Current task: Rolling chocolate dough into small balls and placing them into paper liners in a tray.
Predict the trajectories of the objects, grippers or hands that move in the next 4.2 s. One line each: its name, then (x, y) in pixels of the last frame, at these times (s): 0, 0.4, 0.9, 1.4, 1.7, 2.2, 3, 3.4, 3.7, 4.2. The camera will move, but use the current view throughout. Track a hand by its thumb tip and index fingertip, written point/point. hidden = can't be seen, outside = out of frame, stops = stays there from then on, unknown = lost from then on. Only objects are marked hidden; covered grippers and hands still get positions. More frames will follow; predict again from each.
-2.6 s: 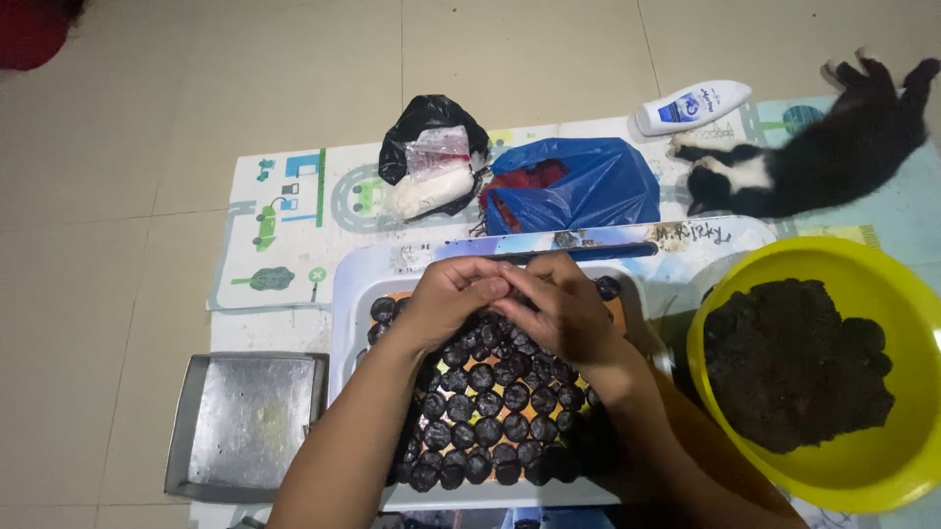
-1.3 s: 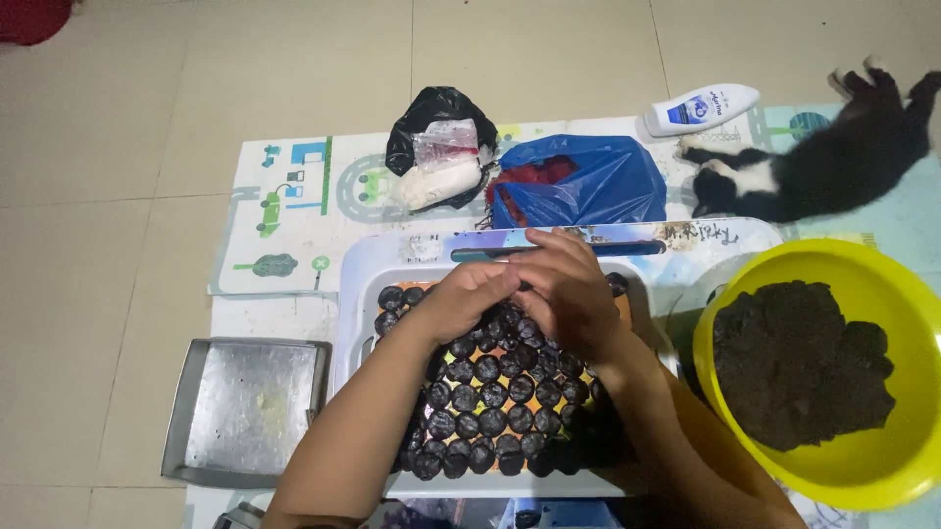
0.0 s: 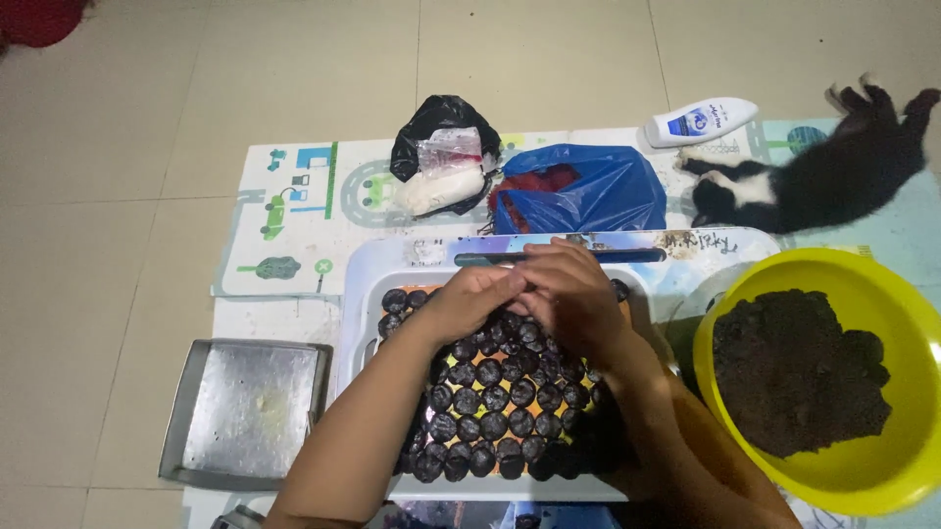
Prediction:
left hand: (525, 274)/(538, 301) (525, 281)/(534, 303) (519, 302)/(522, 294) (528, 290)/(522, 304) (520, 288)/(526, 302) (529, 303)/(524, 301) (527, 299)/(527, 302) (521, 292)/(518, 295) (519, 283)/(526, 290) (517, 278)/(517, 267)
right hand: (518, 294)/(520, 272) (514, 297)/(514, 272) (507, 301)/(498, 273) (515, 292)/(513, 272) (513, 298)/(514, 285) (514, 292)/(517, 272) (512, 294)/(515, 282) (511, 286)/(514, 264) (515, 291)/(509, 263) (523, 282)/(518, 258)

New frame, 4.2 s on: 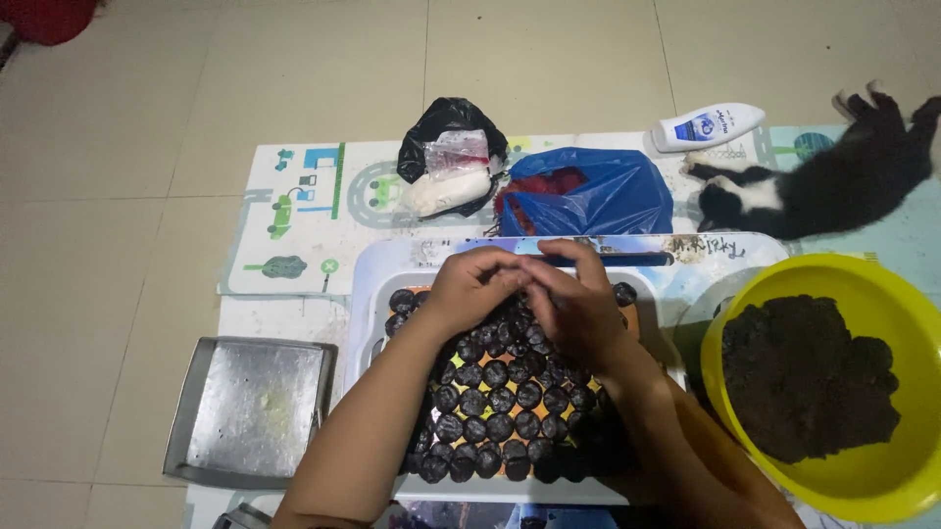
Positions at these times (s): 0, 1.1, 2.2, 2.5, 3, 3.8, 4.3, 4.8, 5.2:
left hand: (523, 280)/(523, 270) (530, 279)/(531, 256) (518, 274)/(522, 234) (524, 282)/(528, 261) (528, 276)/(526, 257) (500, 248)/(502, 230) (514, 257)/(521, 239) (512, 259)/(524, 251) (509, 251)/(517, 234)
right hand: (529, 284)/(524, 260) (542, 288)/(548, 261) (535, 278)/(528, 265) (543, 283)/(537, 276) (541, 278)/(535, 267) (548, 275)/(541, 265) (526, 286)/(527, 264) (524, 286)/(532, 271) (529, 282)/(527, 250)

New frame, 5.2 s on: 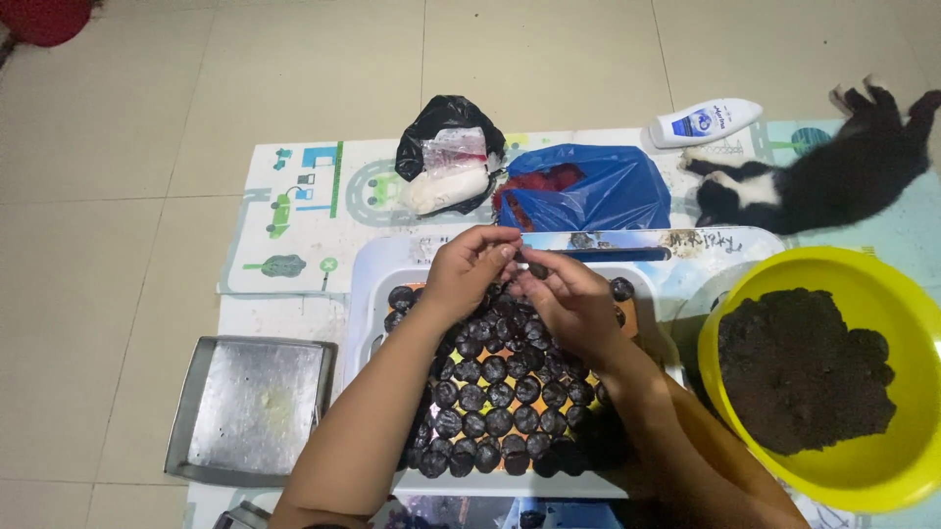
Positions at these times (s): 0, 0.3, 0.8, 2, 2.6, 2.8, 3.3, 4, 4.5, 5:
left hand: (507, 248)/(515, 231) (496, 247)/(511, 232) (529, 291)/(534, 290) (519, 279)/(531, 270) (516, 258)/(518, 237) (521, 259)/(523, 245) (521, 263)/(529, 245) (526, 279)/(529, 298) (521, 273)/(527, 294) (527, 271)/(531, 266)
right hand: (527, 279)/(525, 247) (522, 283)/(522, 256) (534, 284)/(536, 270) (521, 297)/(525, 279) (523, 277)/(523, 253) (527, 277)/(527, 256) (532, 276)/(536, 268) (529, 280)/(525, 261) (529, 278)/(522, 266) (538, 271)/(528, 249)

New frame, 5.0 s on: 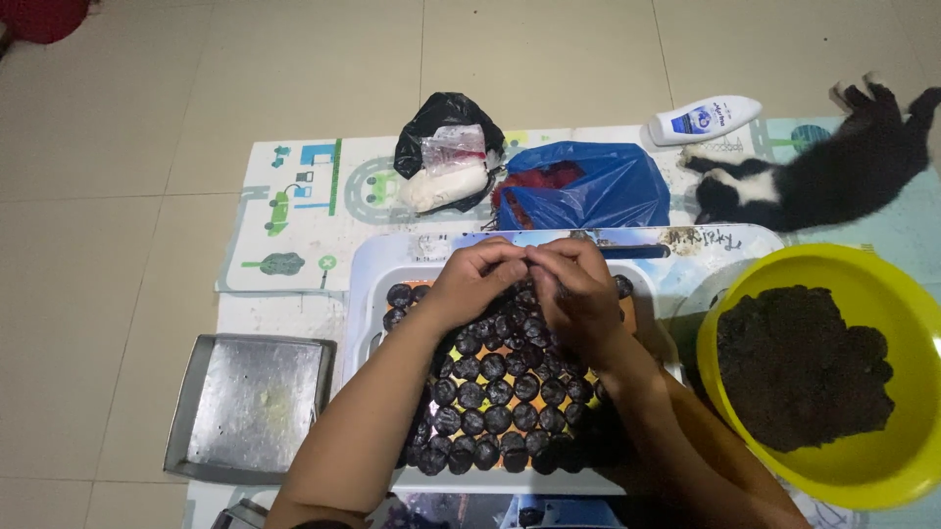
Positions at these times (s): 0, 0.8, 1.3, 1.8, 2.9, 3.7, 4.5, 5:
right hand: (537, 269)/(527, 246) (548, 262)/(543, 245) (550, 261)/(540, 252) (545, 261)/(539, 261) (521, 280)/(527, 289) (541, 265)/(537, 260) (534, 270)/(533, 269) (534, 265)/(532, 259)

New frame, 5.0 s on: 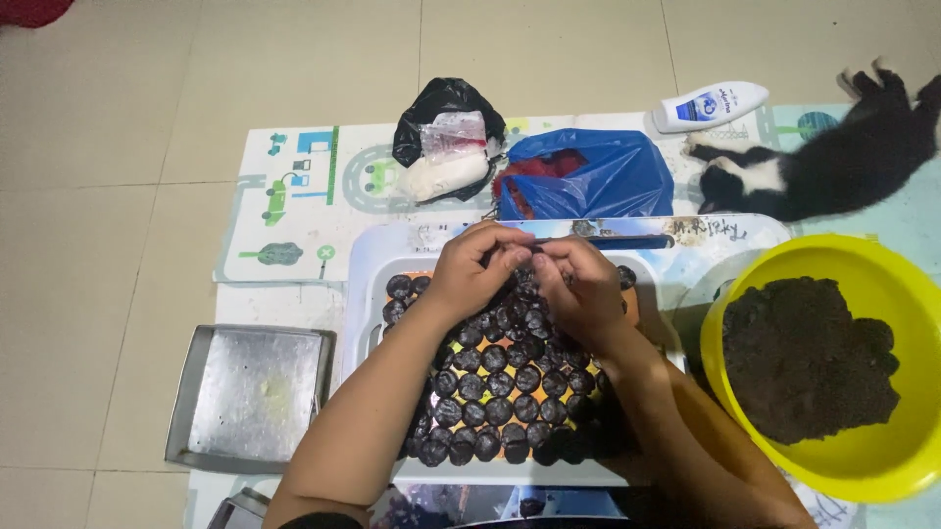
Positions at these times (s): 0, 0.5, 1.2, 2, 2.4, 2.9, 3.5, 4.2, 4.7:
small chocolate dough ball: (534, 248) (534, 248) (536, 245) (536, 246) (534, 248) (545, 273) (534, 281) hidden hidden
left hand: (527, 253)/(529, 241) (523, 250)/(521, 250) (529, 250)/(528, 228) (530, 256)/(532, 237) (492, 244)/(521, 215) (479, 213)/(491, 197) (485, 215)/(493, 213) (505, 226)/(490, 207) (526, 257)/(519, 260)
right hand: (536, 255)/(533, 248) (537, 267)/(532, 257) (542, 256)/(532, 258) (552, 258)/(553, 233) (554, 254)/(543, 238) (528, 262)/(519, 250) (519, 282)/(510, 271) (518, 278)/(500, 258) (522, 263)/(515, 238)

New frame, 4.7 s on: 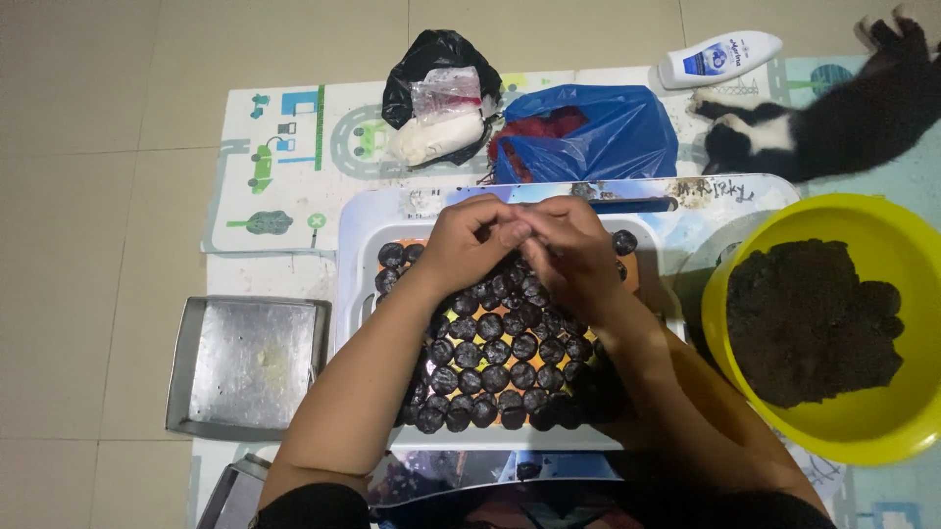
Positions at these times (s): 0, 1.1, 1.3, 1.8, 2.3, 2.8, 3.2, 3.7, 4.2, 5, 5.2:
left hand: (528, 227)/(521, 231) (535, 239)/(530, 248) (535, 232)/(534, 250) (524, 221)/(529, 230) (526, 224)/(527, 230) (529, 224)/(527, 227) (526, 225)/(528, 233) (524, 222)/(530, 195) (524, 218)/(524, 209) (526, 224)/(527, 203) (521, 216)/(520, 212)
right hand: (524, 234)/(516, 207) (525, 235)/(519, 214) (520, 236)/(526, 190) (527, 232)/(530, 190) (534, 227)/(526, 196) (542, 224)/(529, 195) (537, 227)/(529, 198) (537, 219)/(530, 206) (542, 219)/(535, 212) (533, 225)/(527, 222) (533, 225)/(529, 217)

